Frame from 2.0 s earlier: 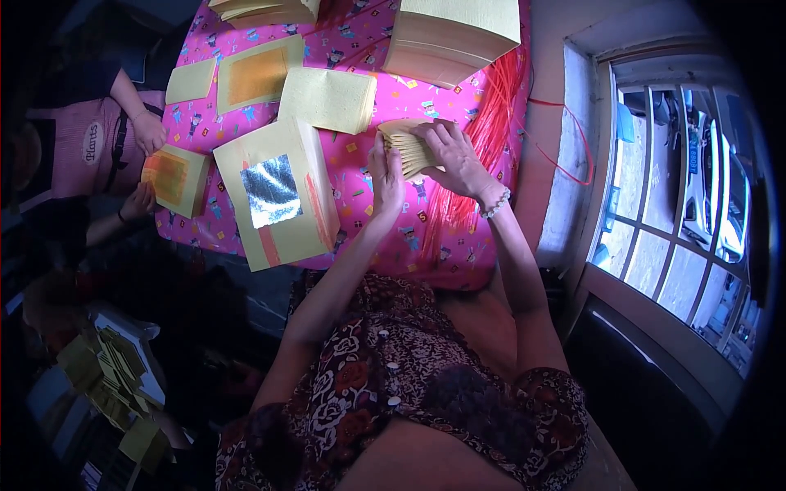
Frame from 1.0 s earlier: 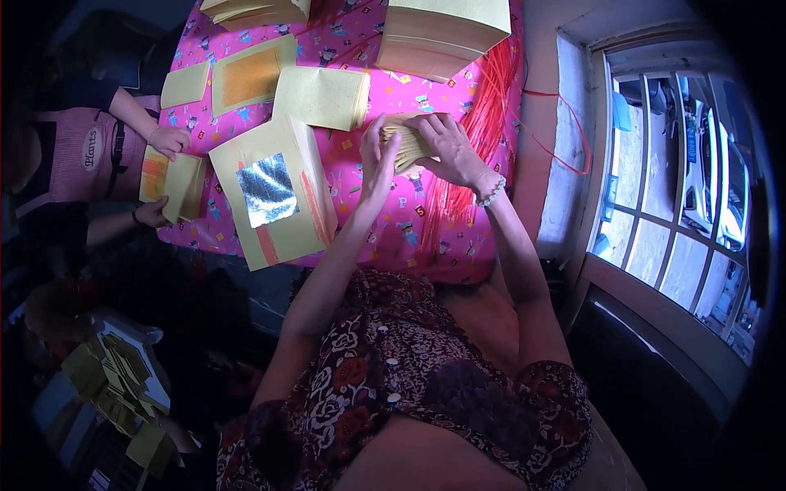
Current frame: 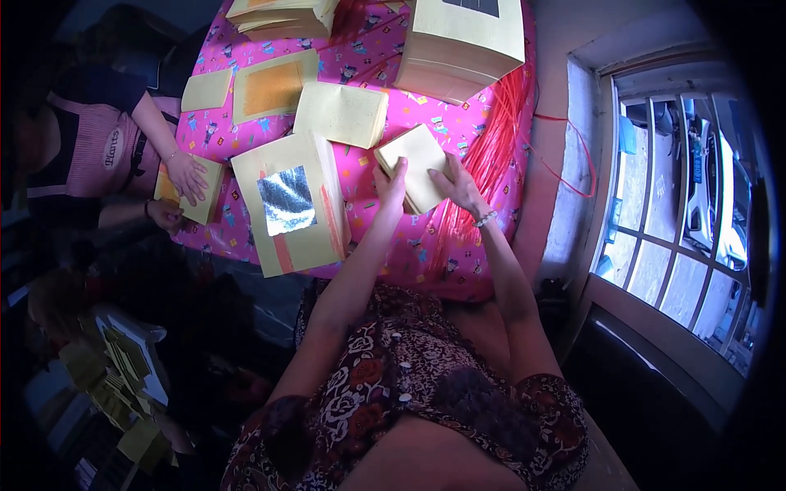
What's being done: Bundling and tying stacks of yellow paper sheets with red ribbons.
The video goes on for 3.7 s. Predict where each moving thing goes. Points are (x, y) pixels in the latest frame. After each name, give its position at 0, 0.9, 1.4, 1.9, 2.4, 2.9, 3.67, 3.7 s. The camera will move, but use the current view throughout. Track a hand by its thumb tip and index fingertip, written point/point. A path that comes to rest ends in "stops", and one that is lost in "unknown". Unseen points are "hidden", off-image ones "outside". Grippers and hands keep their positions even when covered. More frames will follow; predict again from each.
left hand: (405, 158)/(381, 161) (432, 184)/(389, 172) (319, 260)/(311, 238) (310, 262)/(306, 244) (306, 249)/(304, 240) (303, 239)/(303, 235) (268, 236)/(279, 219) (268, 236)/(279, 219)
right hand: (433, 174)/(446, 152) (450, 164)/(461, 147) (350, 251)/(341, 226) (340, 255)/(340, 242) (335, 244)/(340, 235) (332, 237)/(339, 229) (340, 244)/(319, 211) (341, 241)/(318, 210)

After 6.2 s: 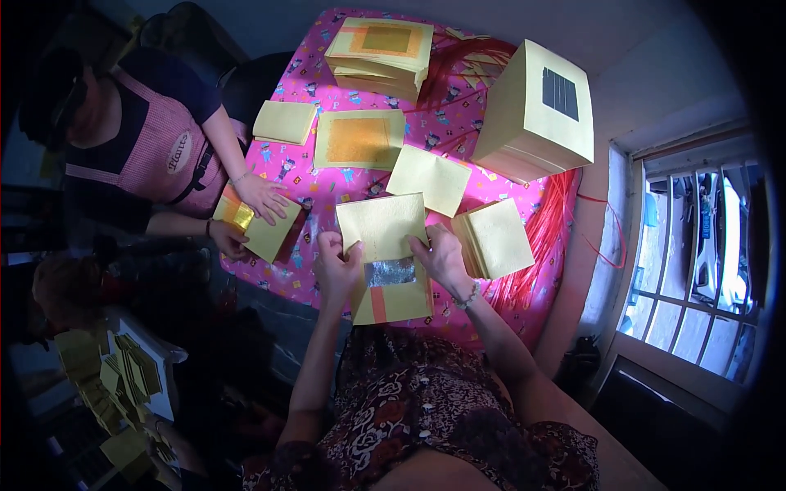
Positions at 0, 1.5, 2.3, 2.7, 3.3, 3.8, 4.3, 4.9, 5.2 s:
left hand: (359, 245)/(341, 241) (386, 240)/(369, 230) (387, 244)/(370, 232) (386, 245)/(370, 234) (386, 242)/(369, 230) (366, 250)/(349, 230) (357, 249)/(349, 231) stops
right hand: (413, 241)/(427, 242) (410, 236)/(424, 233) (407, 249)/(417, 239) (409, 246)/(413, 240) (400, 247)/(407, 234) (398, 248)/(404, 233) (401, 247)/(405, 233) (415, 249)/(415, 242) (412, 258)/(413, 240)

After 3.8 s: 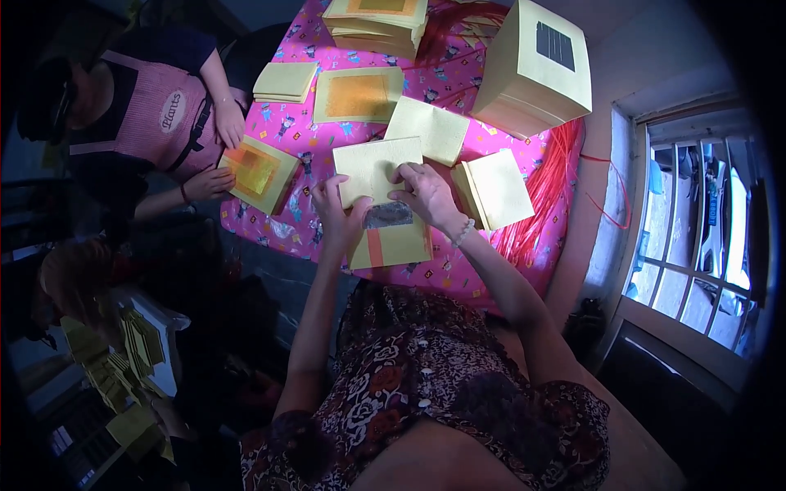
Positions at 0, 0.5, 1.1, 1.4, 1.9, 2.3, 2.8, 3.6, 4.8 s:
thick stack of folded yellow paper: (493, 190) (493, 190) (493, 190) (493, 190) (493, 190) (493, 190) (486, 193) (476, 198) (469, 196)
yellow paper sheet with silver foil: (378, 172) (378, 171) (379, 171) (379, 171) (372, 164) (362, 158) (474, 184) (482, 193) (472, 193)
left hand: (362, 199)/(344, 179) (353, 200)/(346, 182) (349, 202)/(342, 179) (349, 202)/(343, 182) (363, 197)/(372, 197) (351, 184)/(342, 172) (454, 190)/(451, 179) (471, 197)/(458, 186) (464, 191)/(439, 191)
right hand: (395, 196)/(401, 181) (398, 196)/(401, 182) (412, 198)/(412, 190) (408, 206)/(410, 188) (399, 201)/(398, 193) (430, 202)/(432, 191) (491, 191)/(486, 179) (495, 185)/(492, 182) (487, 185)/(490, 188)

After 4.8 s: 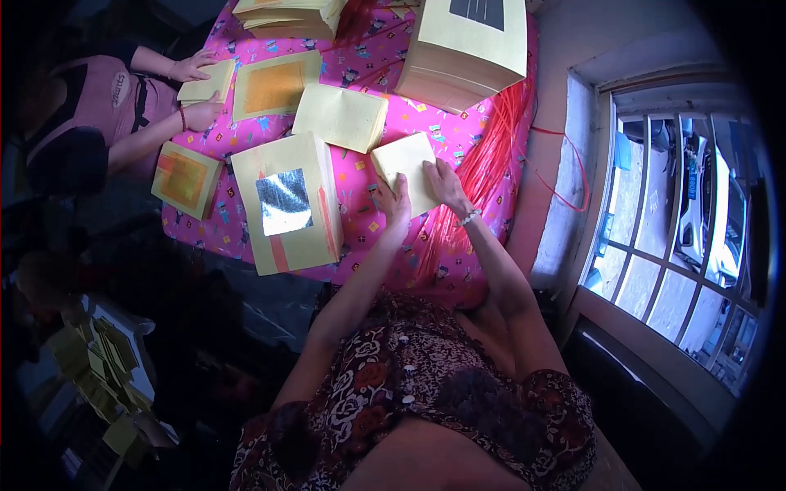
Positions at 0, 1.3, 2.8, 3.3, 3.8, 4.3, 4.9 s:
thick stack of folded yellow paper: (405, 177) (406, 186) (391, 189) (387, 194) (381, 188) hidden hidden
yellow paper sheet with silver foil: (409, 173) (410, 183) (396, 188) (392, 192) hidden hidden hidden
bundle of folded yellow paper: (340, 117) (340, 117) (324, 118) (319, 92) (403, 173) (396, 172) (386, 169)
left hand: (397, 172)/(374, 173) (404, 185)/(370, 176) (388, 192)/(355, 177) (379, 187)/(349, 176) (379, 182)/(354, 162) (355, 173)/(351, 166) (374, 165)/(347, 153)
right hand: (425, 164)/(431, 166) (400, 140)/(409, 117) (337, 126)/(353, 106) (350, 128)/(372, 83) (419, 179)/(410, 176) (412, 180)/(405, 172) (397, 177)/(393, 166)

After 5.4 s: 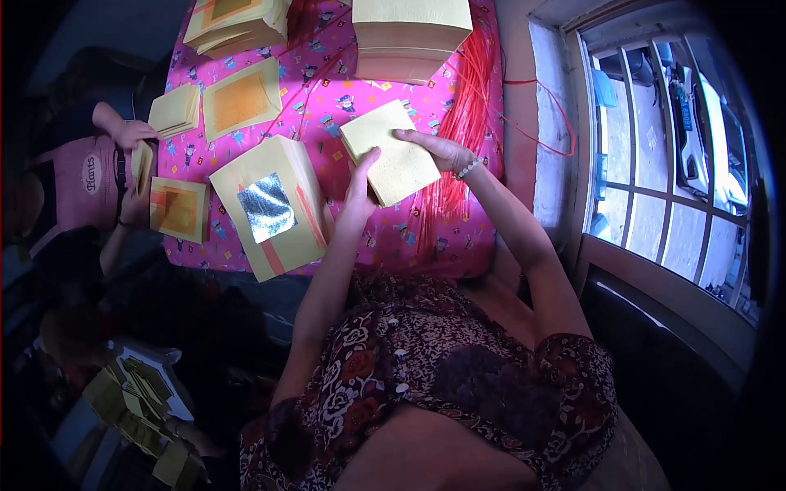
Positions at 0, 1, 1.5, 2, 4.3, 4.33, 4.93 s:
bundle of folded yellow paper: (389, 152) (391, 150) (396, 151) (401, 161) (362, 156) (364, 155) (393, 152)
left hand: (375, 149)/(378, 148) (381, 147)/(382, 142) (384, 149)/(390, 144) (390, 161)/(374, 156) (340, 92)/(349, 105) (343, 92)/(352, 105) (359, 127)/(338, 95)
right hand: (398, 132)/(386, 147) (401, 130)/(389, 144) (408, 130)/(394, 141) (408, 136)/(407, 144) (423, 175)/(400, 168) (425, 175)/(402, 169) (443, 125)/(438, 130)

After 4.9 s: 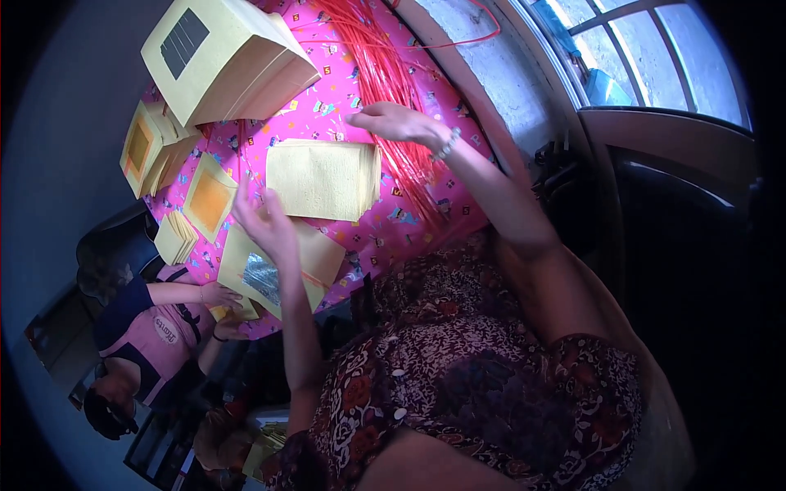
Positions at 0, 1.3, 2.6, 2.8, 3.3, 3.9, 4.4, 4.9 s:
bundle of folded yellow paper: (319, 180) (319, 182) (237, 252) (225, 270) (224, 271) (252, 289) stops
left hand: (271, 188)/(240, 176) (307, 198)/(307, 194) (225, 281)/(222, 246) (255, 279)/(231, 266) (250, 284)/(246, 256) (285, 287)/(237, 279) (281, 292)/(226, 295) (276, 301)/(232, 301)
right hand: (344, 121)/(359, 120) (331, 177)/(342, 150) (206, 250)/(219, 218) (242, 329)/(208, 247) (237, 289)/(205, 252) (274, 294)/(231, 276) (232, 267)/(240, 266) (231, 267)/(246, 266)

